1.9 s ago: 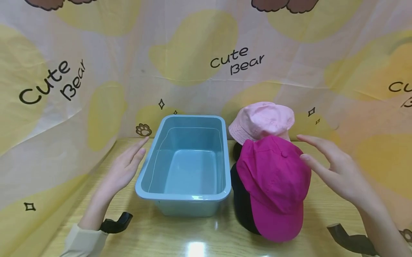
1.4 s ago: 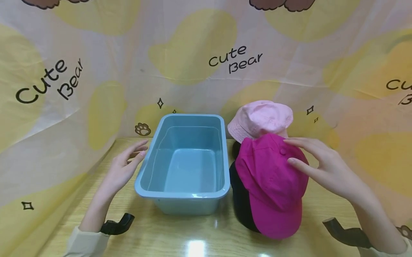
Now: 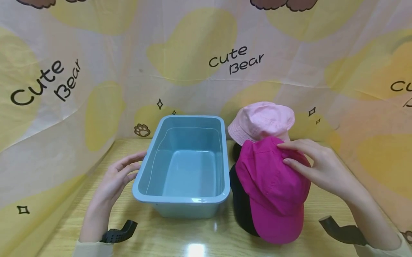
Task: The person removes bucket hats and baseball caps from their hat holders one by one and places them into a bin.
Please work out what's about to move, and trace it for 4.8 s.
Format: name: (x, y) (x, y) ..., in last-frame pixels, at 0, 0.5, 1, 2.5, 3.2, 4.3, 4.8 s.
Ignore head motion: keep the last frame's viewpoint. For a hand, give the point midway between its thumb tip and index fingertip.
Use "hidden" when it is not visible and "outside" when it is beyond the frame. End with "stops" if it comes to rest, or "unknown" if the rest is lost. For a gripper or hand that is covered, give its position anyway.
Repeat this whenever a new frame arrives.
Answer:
right hand: (281, 157) (281, 157) (283, 155) (294, 152) (301, 146) unknown

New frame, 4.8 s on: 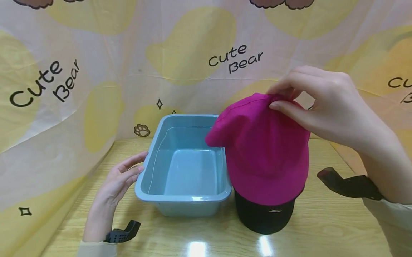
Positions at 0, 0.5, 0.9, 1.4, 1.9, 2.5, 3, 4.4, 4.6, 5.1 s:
magenta baseball cap: hidden hidden (236, 129) (215, 132) (194, 137) (191, 148) (190, 161) (190, 171) (189, 171) (189, 167)

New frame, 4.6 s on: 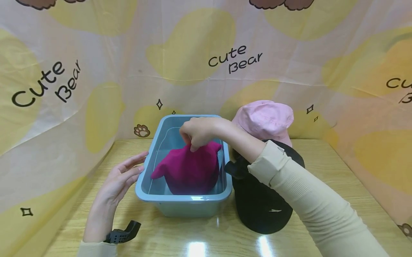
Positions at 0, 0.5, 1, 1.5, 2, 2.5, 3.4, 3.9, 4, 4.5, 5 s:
right hand: (189, 148) (192, 137) (194, 135) (193, 133) (198, 131) (207, 134) (231, 141) (249, 147) (251, 149) (263, 161) (272, 173)

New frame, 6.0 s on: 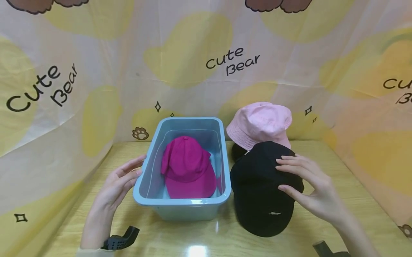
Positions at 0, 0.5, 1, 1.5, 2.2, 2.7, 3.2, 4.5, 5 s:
black baseball cap with R logo: (265, 188) (265, 187) (265, 185) (264, 181) (269, 175) (268, 173) (267, 171) (264, 160) (222, 136)
right hand: (276, 180) (279, 180) (284, 166) (283, 156) (289, 139) (288, 137) (296, 132) (301, 110) (242, 85)

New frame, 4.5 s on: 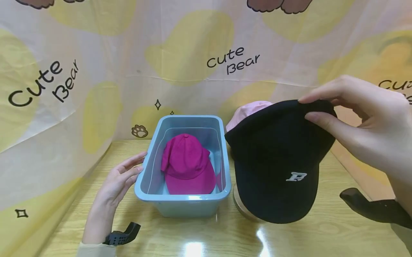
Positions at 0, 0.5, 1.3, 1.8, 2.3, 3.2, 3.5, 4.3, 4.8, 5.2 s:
black baseball cap with R logo: (277, 159) (236, 136) (200, 134) (189, 144) (187, 156) (190, 164) stops
right hand: (308, 110) (251, 84) (195, 84) (177, 102) (177, 121) (183, 137) (185, 136) (189, 131) (194, 129) (195, 125)

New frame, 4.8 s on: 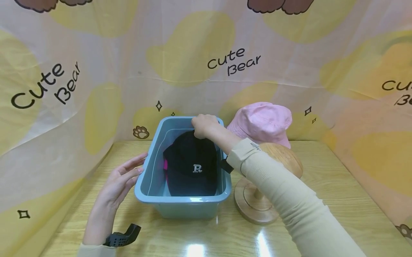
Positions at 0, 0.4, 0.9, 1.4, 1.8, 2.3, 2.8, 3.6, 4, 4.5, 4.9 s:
light pink bucket hat: (262, 124) (262, 124) (262, 124) (262, 124) (262, 124) (258, 128) (258, 128) (261, 127) (262, 124) (263, 116) (260, 111)
right hand: (194, 130) (196, 126) (214, 104) (249, 98) (264, 102) (267, 107) (270, 107) (273, 103) (274, 97) (279, 83) (278, 73)

